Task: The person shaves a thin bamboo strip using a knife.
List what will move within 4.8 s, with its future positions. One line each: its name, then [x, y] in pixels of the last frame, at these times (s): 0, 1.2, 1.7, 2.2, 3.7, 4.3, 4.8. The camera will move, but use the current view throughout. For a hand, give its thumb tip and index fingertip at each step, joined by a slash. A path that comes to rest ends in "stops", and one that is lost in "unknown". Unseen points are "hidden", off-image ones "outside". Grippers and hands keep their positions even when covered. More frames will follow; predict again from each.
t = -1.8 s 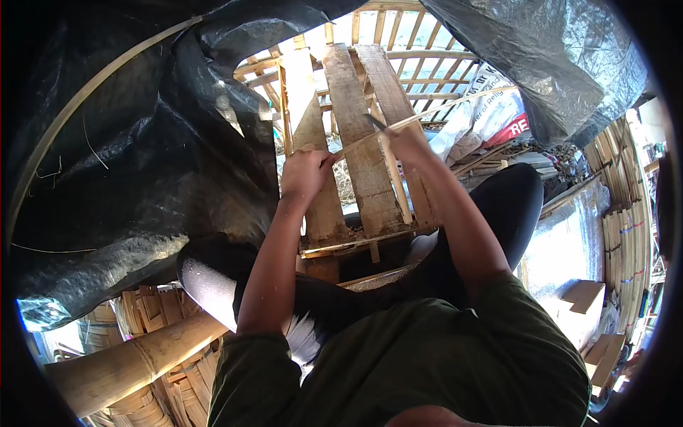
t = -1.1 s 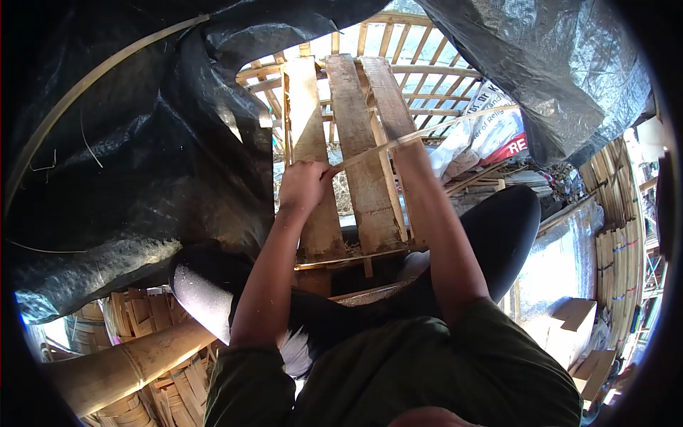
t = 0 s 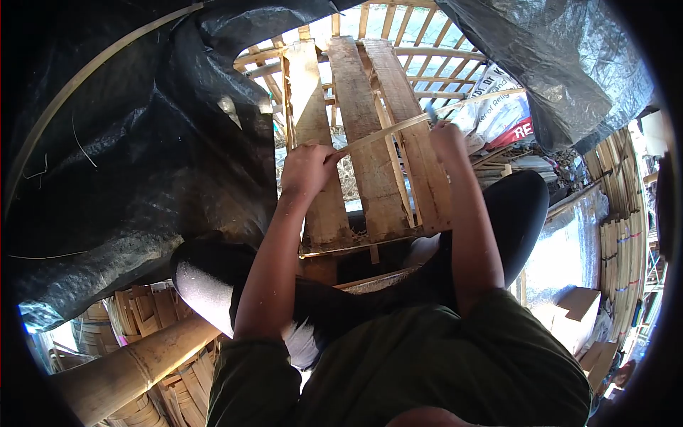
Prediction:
thin bamboo strip: [407, 124] [405, 124] [406, 124] [406, 125] [420, 116] [421, 117] [414, 121]
knife with pink handle: [435, 120] [391, 144] [426, 117] [388, 131] [434, 110] [440, 106] [404, 121]
right hand: [425, 125]/[428, 138] [381, 151]/[384, 164] [407, 127]/[399, 138] [384, 143]/[382, 154] [435, 112]/[440, 130] [436, 110]/[439, 124] [414, 117]/[418, 130]

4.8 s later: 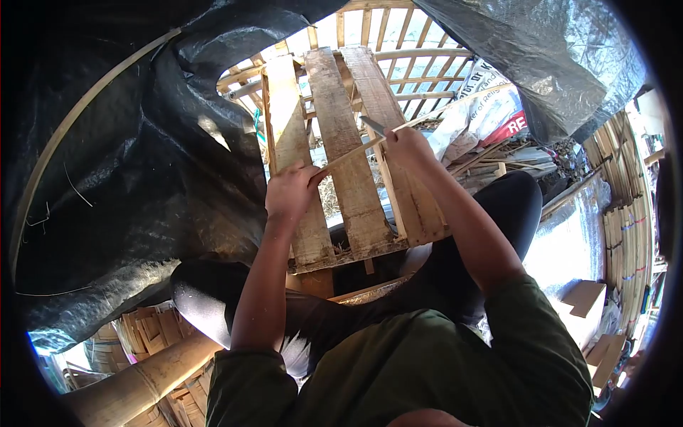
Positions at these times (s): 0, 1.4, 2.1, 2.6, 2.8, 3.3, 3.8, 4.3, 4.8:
thin bamboo strip: [391, 133] [387, 141] [385, 139] [383, 142] [389, 143] [386, 148] [390, 148] [415, 151] [419, 156]
knife with pink handle: [384, 132] [355, 147] [364, 145] [382, 131] [395, 140] [391, 142] [392, 138] [417, 144] [416, 143]
left hand: [327, 174]/[317, 174] [324, 177]/[316, 174] [324, 176]/[318, 173] [320, 180]/[315, 179] [328, 184]/[322, 183] [310, 196]/[307, 197] [316, 185]/[320, 186] [357, 189]/[356, 179] [356, 216]/[366, 196]
right hand: [393, 128]/[400, 140] [359, 144]/[373, 160] [363, 141]/[377, 160] [378, 139]/[394, 146] [396, 148]/[403, 137] [394, 147]/[396, 142] [398, 148]/[400, 139] [419, 148]/[428, 160] [407, 149]/[423, 167]

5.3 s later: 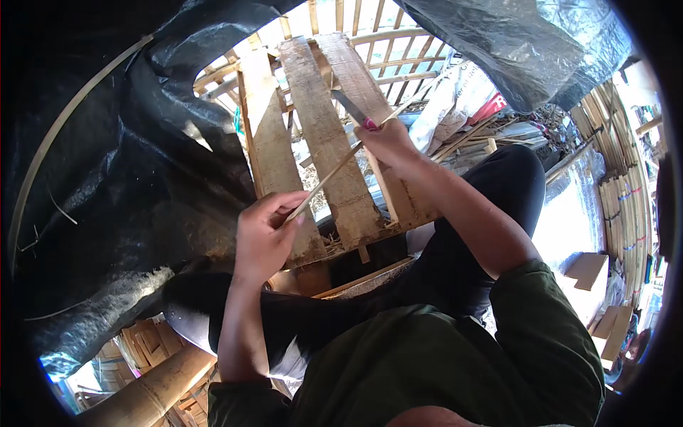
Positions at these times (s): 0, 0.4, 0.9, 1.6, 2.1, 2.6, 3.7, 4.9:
thin bamboo strip: [365, 140] [368, 132] [374, 123] [378, 122] [380, 124] [381, 124] [380, 128] [387, 121]
knife with pink handle: [363, 120] [386, 107] [386, 112] [383, 120] [374, 127] [380, 126] [379, 131] [407, 114]
left hand: [304, 215]/[307, 193] [309, 189]/[309, 178] [313, 182]/[313, 171] stops
right hand: [357, 131]/[373, 148] [388, 108]/[397, 124] [385, 117]/[393, 137] [385, 123]/[394, 143] [374, 128]/[385, 148] [385, 125]/[393, 140] [387, 123]/[393, 143] [393, 121]/[399, 144]

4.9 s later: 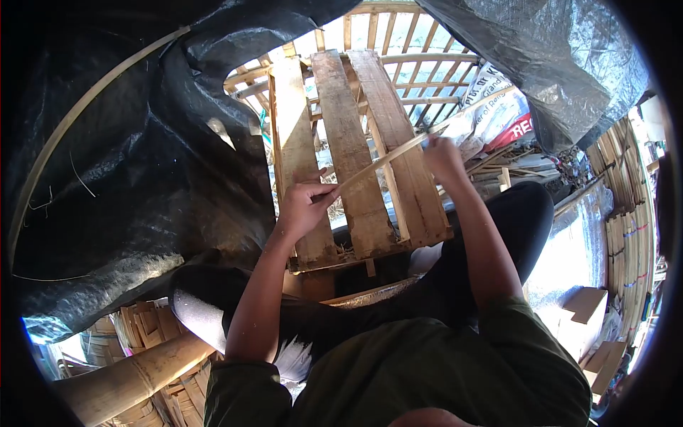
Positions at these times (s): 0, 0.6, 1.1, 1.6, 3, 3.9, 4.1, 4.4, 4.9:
knife with pink handle: [429, 138] [390, 160] [390, 165] [392, 167] [393, 159] [372, 174] [387, 160] [365, 177] [363, 175]
left hand: [336, 194]/[337, 186] [336, 195]/[337, 187] [336, 196]/[337, 187] [336, 195]/[337, 187] [335, 193]/[335, 188] [335, 200]/[337, 191] [335, 199]/[338, 191] [336, 200]/[337, 184] [304, 167]/[313, 157]
right hand: [415, 143]/[418, 166] [402, 151]/[406, 166] [408, 155]/[410, 169] [401, 171]/[414, 169] [397, 165]/[399, 186] [384, 176]/[389, 189] [390, 164]/[391, 179] [375, 181]/[384, 190] [369, 177]/[382, 188]

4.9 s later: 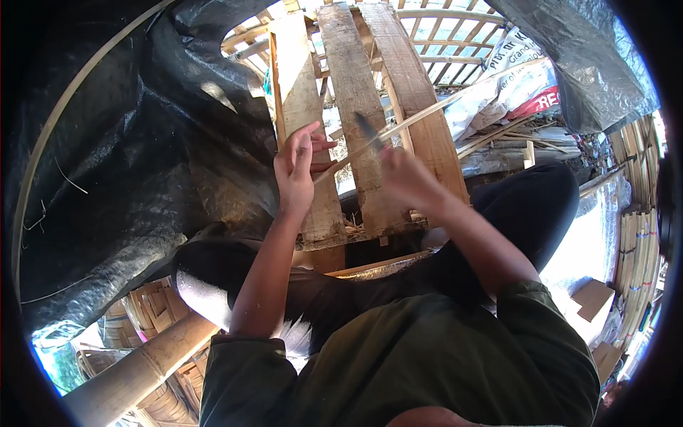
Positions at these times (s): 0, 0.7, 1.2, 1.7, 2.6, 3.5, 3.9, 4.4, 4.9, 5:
thin bamboo strip: [420, 115] [421, 116] [421, 117] [419, 118] [418, 120] [432, 116] [436, 113] [387, 125] [346, 135] [344, 139]
knife with pink handle: [377, 143] [400, 127] [368, 152] [350, 162] [370, 131] [414, 47] [416, 28] [429, 96] [375, 114] [375, 117]
left hand: [307, 137]/[318, 123] [298, 134]/[320, 127] [286, 137]/[313, 128] [283, 140]/[313, 126] [273, 146]/[304, 124] [357, 162]/[351, 149] [350, 168]/[354, 151] [286, 175]/[286, 159] [329, 151]/[317, 149] [332, 150]/[318, 150]
right hand: [384, 147]/[398, 158] [384, 156]/[384, 172] [372, 148]/[374, 171] [357, 165]/[358, 178] [362, 145]/[368, 168] [389, 64]/[391, 69] [407, 40]/[418, 56] [431, 112]/[434, 98] [385, 123]/[386, 112] [383, 122]/[387, 112]

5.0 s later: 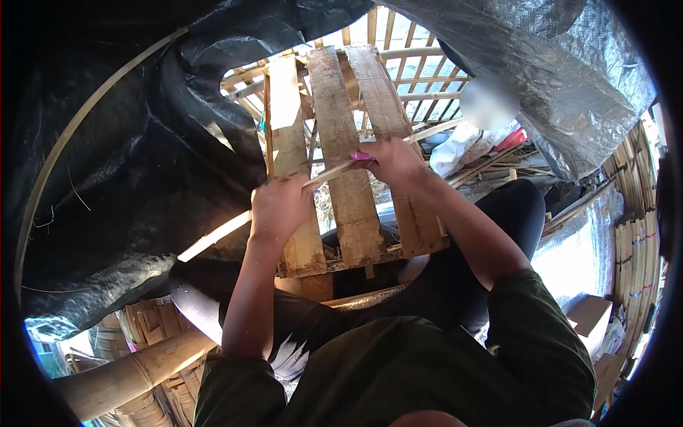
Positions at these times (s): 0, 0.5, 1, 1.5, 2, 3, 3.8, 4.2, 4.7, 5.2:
thin bamboo strip: [324, 177] [313, 160] [327, 151] [362, 149] [353, 155] [351, 151] [348, 147] [342, 142] [362, 141] [362, 143]
knife with pink handle: [352, 157] [370, 127] [382, 110] [415, 119] [393, 134] [400, 126] [432, 116] [443, 133] [432, 121] [415, 103]
left hand: [312, 187]/[301, 188] [245, 199]/[241, 199] [268, 192]/[262, 190] [322, 179]/[312, 177] [324, 177]/[314, 177] [317, 174]/[310, 172] [308, 170]/[303, 167] [303, 165]/[297, 163] [322, 171]/[316, 170] [325, 171]/[317, 173]
right hand: [359, 162]/[363, 153] [376, 142]/[376, 126] [386, 124]/[387, 112] [417, 118]/[423, 135] [402, 126]/[411, 146] [400, 141]/[412, 138] [432, 122]/[447, 134] [446, 136]/[452, 141] [439, 123]/[448, 137] [418, 103]/[424, 119]

